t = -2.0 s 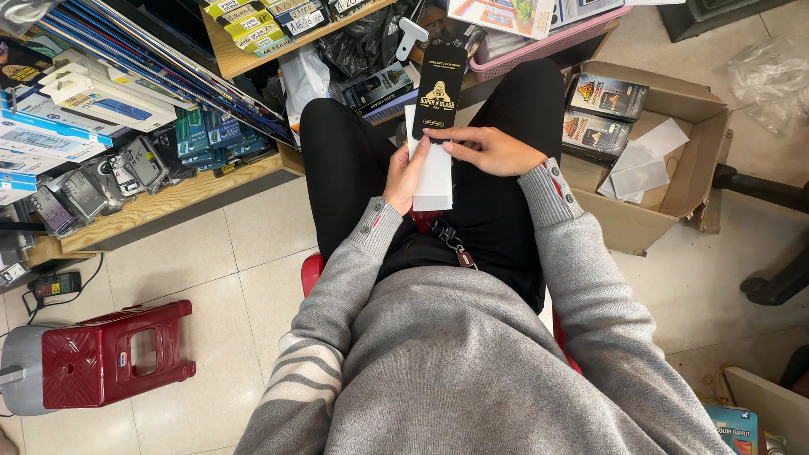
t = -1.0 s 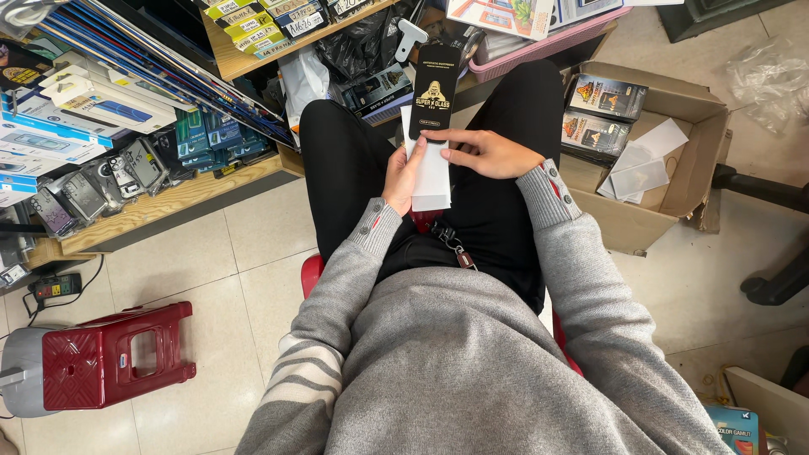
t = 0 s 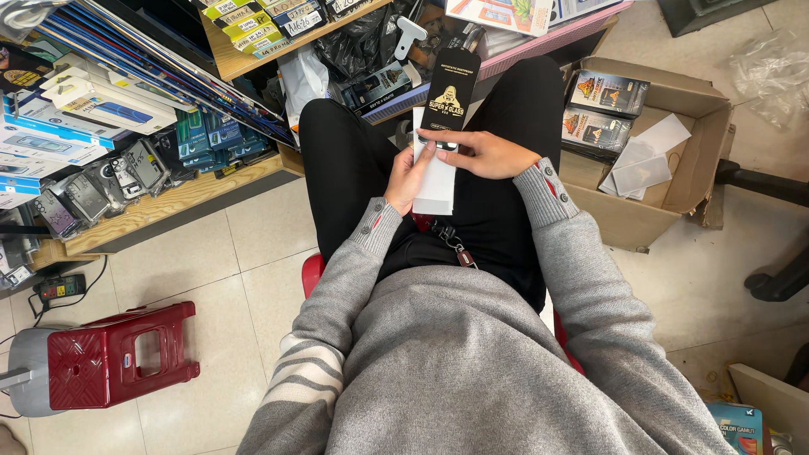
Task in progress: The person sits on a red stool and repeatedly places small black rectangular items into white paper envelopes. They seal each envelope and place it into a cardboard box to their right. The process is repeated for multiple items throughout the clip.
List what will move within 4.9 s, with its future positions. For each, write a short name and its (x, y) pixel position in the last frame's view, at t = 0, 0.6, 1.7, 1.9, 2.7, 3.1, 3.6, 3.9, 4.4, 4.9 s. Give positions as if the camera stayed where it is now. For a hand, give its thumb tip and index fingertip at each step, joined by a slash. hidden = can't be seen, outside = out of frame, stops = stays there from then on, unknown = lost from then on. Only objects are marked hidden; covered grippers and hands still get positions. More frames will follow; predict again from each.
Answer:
black screen protector with gold logo: (449, 100) (465, 109) (456, 102) (450, 99) (431, 92) (458, 112) (491, 78) (482, 78) (463, 96) (456, 109)
left hand: (432, 144)/(439, 151) (443, 151)/(451, 154) (448, 140)/(450, 156) (444, 137)/(448, 154) (423, 138)/(427, 148) (449, 158)/(448, 153) (438, 147)/(444, 146) (441, 150)/(447, 146) (439, 147)/(446, 147) (448, 141)/(449, 152)
right hand: (439, 154)/(418, 133) (479, 90)/(474, 54) (484, 88)/(479, 54) (457, 111)/(447, 76) (459, 111)/(458, 92) (460, 112)/(452, 100) (497, 76)/(496, 62) (486, 80)/(485, 63) (466, 101)/(462, 79) (469, 103)/(473, 69)

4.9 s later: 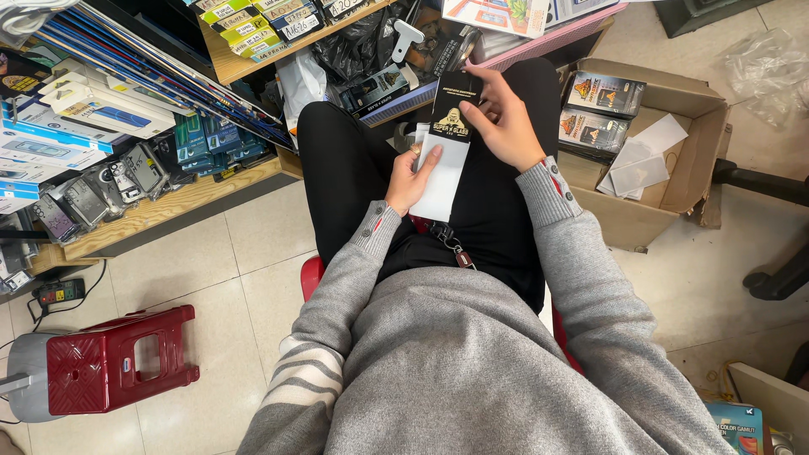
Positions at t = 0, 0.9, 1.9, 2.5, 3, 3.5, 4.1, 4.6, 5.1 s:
white paper envelope: (440, 177) (437, 173) (476, 110) (673, 144) (641, 196) (641, 172) stops
stack of white paper envelopes: hidden (415, 140) (440, 182) (447, 167) (449, 168) (448, 170) (434, 168) stops
left hand: (445, 143)/(447, 154) (438, 138)/(440, 155) (438, 148)/(443, 148) (454, 144)/(465, 147) (456, 142)/(468, 146) (455, 155)/(467, 141) (445, 152)/(431, 124) (446, 150)/(428, 120) (446, 151)/(427, 118)
right hand: (467, 105)/(470, 71) (444, 147)/(442, 133) (466, 135)/(468, 135) (654, 164)/(667, 160) (637, 206)/(643, 208) (635, 187)/(642, 192) (451, 128)/(452, 121) (457, 139)/(451, 131) (456, 139)/(453, 133)

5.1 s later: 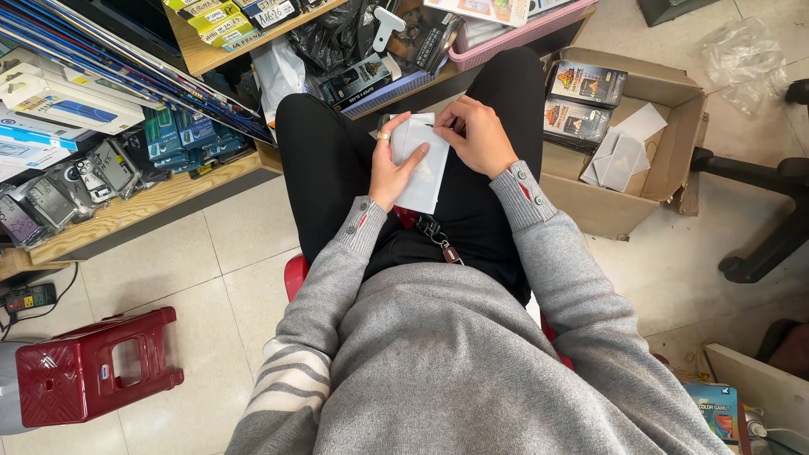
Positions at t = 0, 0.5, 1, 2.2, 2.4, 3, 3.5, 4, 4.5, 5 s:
black screen protector with gold logo: hidden hidden hidden (453, 100) (454, 95) (468, 89) (443, 102) (426, 93) (446, 104) (438, 101)
left hand: (431, 145)/(410, 111) (436, 152)/(427, 133) (438, 153)/(430, 137) (432, 152)/(433, 140) (429, 151)/(431, 138) (422, 144)/(432, 143) (420, 143)/(429, 139) (414, 133)/(421, 141) (427, 137)/(431, 146) (416, 140)/(426, 135)
right hand: (441, 132)/(437, 125) (441, 115)/(442, 114) (446, 112)/(448, 116) (458, 90)/(460, 93) (461, 90)/(473, 94) (496, 65)/(493, 78) (458, 87)/(470, 47) (418, 149)/(404, 129) (443, 107)/(435, 65) (438, 117)/(429, 77)

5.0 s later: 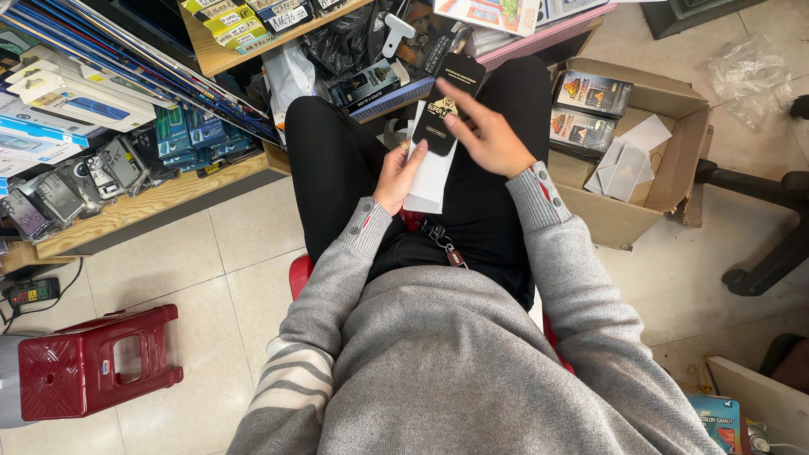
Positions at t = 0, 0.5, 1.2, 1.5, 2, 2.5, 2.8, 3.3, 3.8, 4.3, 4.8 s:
black screen protector with gold logo: (447, 105) (435, 97) (431, 97) (436, 98) (444, 103) (422, 92) (440, 100) (442, 102) (437, 100) (447, 106) (455, 111)
left hand: (424, 143)/(435, 139) (417, 140)/(424, 143) (419, 135)/(425, 145) (424, 131)/(429, 144) (429, 136)/(432, 148) (409, 132)/(417, 144) (418, 139)/(425, 153) (423, 139)/(428, 152) (418, 136)/(425, 146) (421, 142)/(432, 145) (425, 146)/(436, 148)
right hand: (447, 120)/(440, 81) (435, 153)/(415, 132) (432, 148)/(414, 124) (437, 126)/(423, 106) (431, 137)/(420, 103) (429, 150)/(412, 133) (458, 111)/(449, 76) (430, 145)/(414, 118) (431, 137)/(415, 122) (453, 114)/(446, 79) (458, 108)/(451, 73)

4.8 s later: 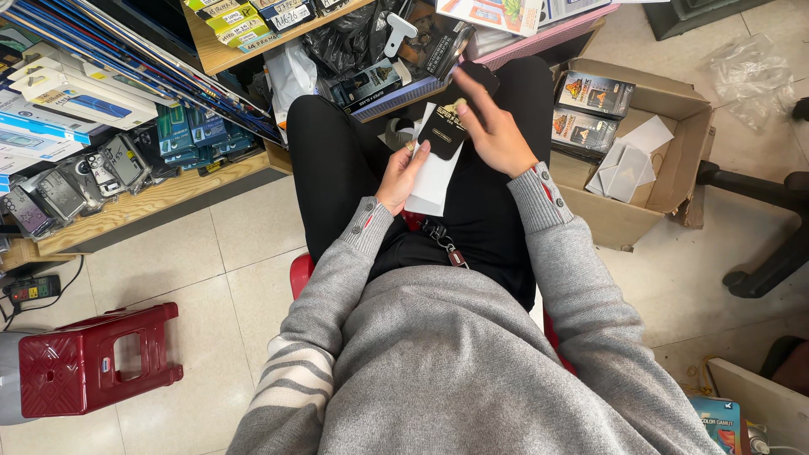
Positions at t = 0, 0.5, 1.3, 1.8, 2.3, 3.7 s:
black screen protector with gold logo: (458, 110) (451, 105) (456, 106) (455, 118) (479, 78) (457, 103)
right hand: (461, 107)/(454, 72) (462, 104)/(468, 62) (457, 111)/(454, 91) (451, 116)/(451, 106) (481, 84)/(482, 72) (466, 100)/(476, 65)

